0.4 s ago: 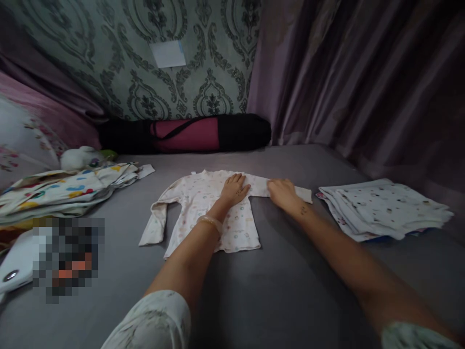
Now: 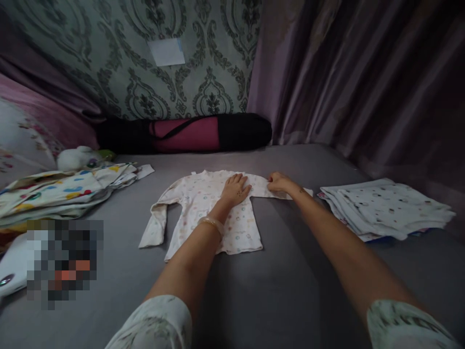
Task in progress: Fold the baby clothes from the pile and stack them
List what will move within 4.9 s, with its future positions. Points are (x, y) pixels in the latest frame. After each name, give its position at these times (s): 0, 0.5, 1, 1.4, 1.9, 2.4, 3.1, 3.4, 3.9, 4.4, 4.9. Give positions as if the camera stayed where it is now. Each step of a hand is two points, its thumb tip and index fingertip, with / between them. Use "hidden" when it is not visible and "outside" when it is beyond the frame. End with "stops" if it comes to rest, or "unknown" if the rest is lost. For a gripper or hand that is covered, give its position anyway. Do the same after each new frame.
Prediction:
left hand: (250, 187)/(247, 178) (247, 184)/(246, 176) (245, 185)/(245, 177) (245, 185)/(246, 178) (245, 185)/(247, 178) (250, 186)/(248, 179) (249, 186)/(248, 179) (245, 183)/(241, 175) (155, 209)/(150, 207) (156, 233)/(148, 236) (109, 195)/(109, 193)
right hand: (270, 187)/(268, 185) (254, 181)/(249, 177) (269, 188)/(275, 181) (299, 194)/(296, 192) (295, 184)/(292, 182) (283, 186)/(281, 186) (286, 189)/(293, 183) (289, 188)/(293, 183) (209, 188)/(204, 183) (183, 187)/(187, 179) (182, 189)/(187, 180)

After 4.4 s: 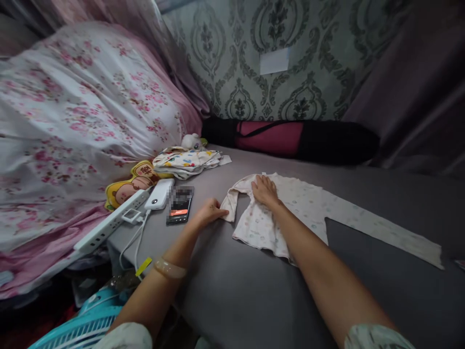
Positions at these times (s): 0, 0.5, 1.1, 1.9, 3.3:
left hand: (227, 213)/(221, 212) (206, 172)/(205, 171) (204, 176)/(206, 175) (252, 185)/(250, 180) (241, 221)/(232, 227)
right hand: (253, 183)/(257, 177) (252, 185)/(257, 178) (255, 185)/(258, 177) (255, 186)/(258, 177) (332, 247)/(337, 259)

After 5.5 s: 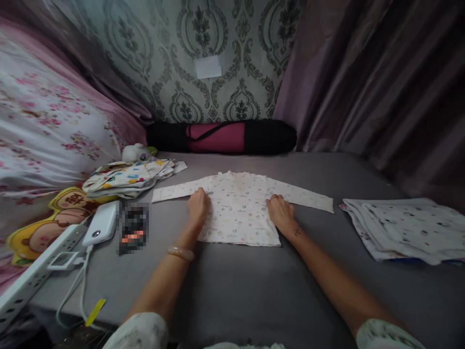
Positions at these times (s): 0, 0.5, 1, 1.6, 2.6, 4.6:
left hand: (204, 197)/(204, 196) (235, 210)/(237, 201) (232, 184)/(229, 177) (232, 196)/(229, 189) (218, 230)/(217, 214) (270, 192)/(268, 180)
right hand: (268, 200)/(271, 202) (238, 216)/(238, 203) (241, 186)/(245, 178) (241, 195)/(243, 186) (254, 247)/(248, 229) (302, 160)/(291, 162)

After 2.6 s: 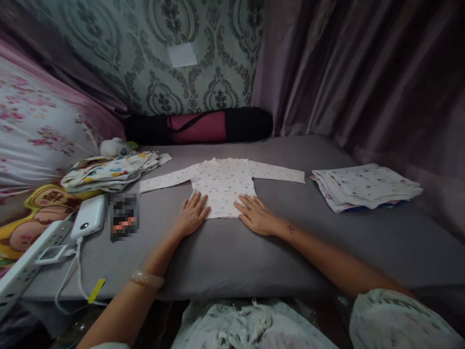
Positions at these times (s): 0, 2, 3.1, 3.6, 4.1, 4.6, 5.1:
left hand: (208, 208)/(207, 196) (253, 172)/(251, 163) (211, 159)/(214, 165) (214, 164)/(213, 164) (209, 166)/(210, 163) (205, 168)/(204, 163) (204, 169)/(207, 166)
right hand: (240, 216)/(235, 204) (276, 139)/(268, 142) (223, 157)/(224, 159) (236, 149)/(235, 152) (231, 169)/(233, 162) (230, 167)/(237, 161) (236, 167)/(245, 162)

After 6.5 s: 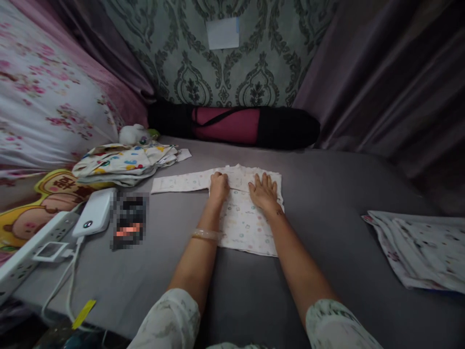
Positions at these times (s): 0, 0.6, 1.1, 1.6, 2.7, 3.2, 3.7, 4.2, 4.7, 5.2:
left hand: (224, 183)/(229, 183) (181, 178)/(176, 179) (173, 187)/(161, 182) (167, 170)/(162, 167) (240, 160)/(233, 147) (218, 167)/(219, 160) (222, 180)/(225, 172) (227, 176)/(227, 168) (240, 182)/(237, 175) (238, 181)/(230, 173)
right hand: (251, 184)/(257, 176) (220, 188)/(225, 179) (217, 184)/(222, 178) (212, 183)/(216, 179) (261, 173)/(248, 174) (255, 172)/(254, 172) unknown

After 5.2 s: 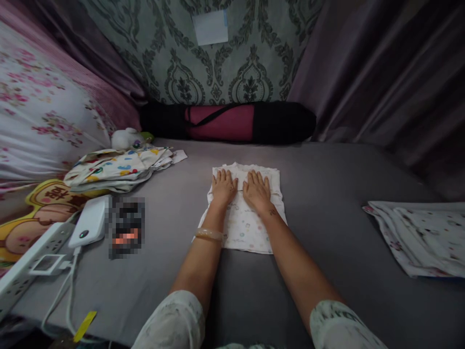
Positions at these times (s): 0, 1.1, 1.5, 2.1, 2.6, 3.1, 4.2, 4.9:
white patterned long-sleeve baby shirt: (245, 204) (244, 204) (244, 204) (246, 202) (245, 206) (245, 209) (247, 210) (249, 212)
left hand: (236, 179)/(228, 172) (225, 177)/(218, 171) (234, 176)/(227, 168) (237, 179)/(229, 171) (219, 217)/(221, 201) (198, 248)/(207, 242) (197, 239)/(209, 232) unknown
right hand: (245, 183)/(247, 173) (264, 180)/(274, 173) (256, 177)/(261, 168) (252, 181)/(257, 173) (265, 234)/(258, 216) (294, 255)/(278, 249) (306, 244)/(285, 237) (296, 211)/(292, 208)

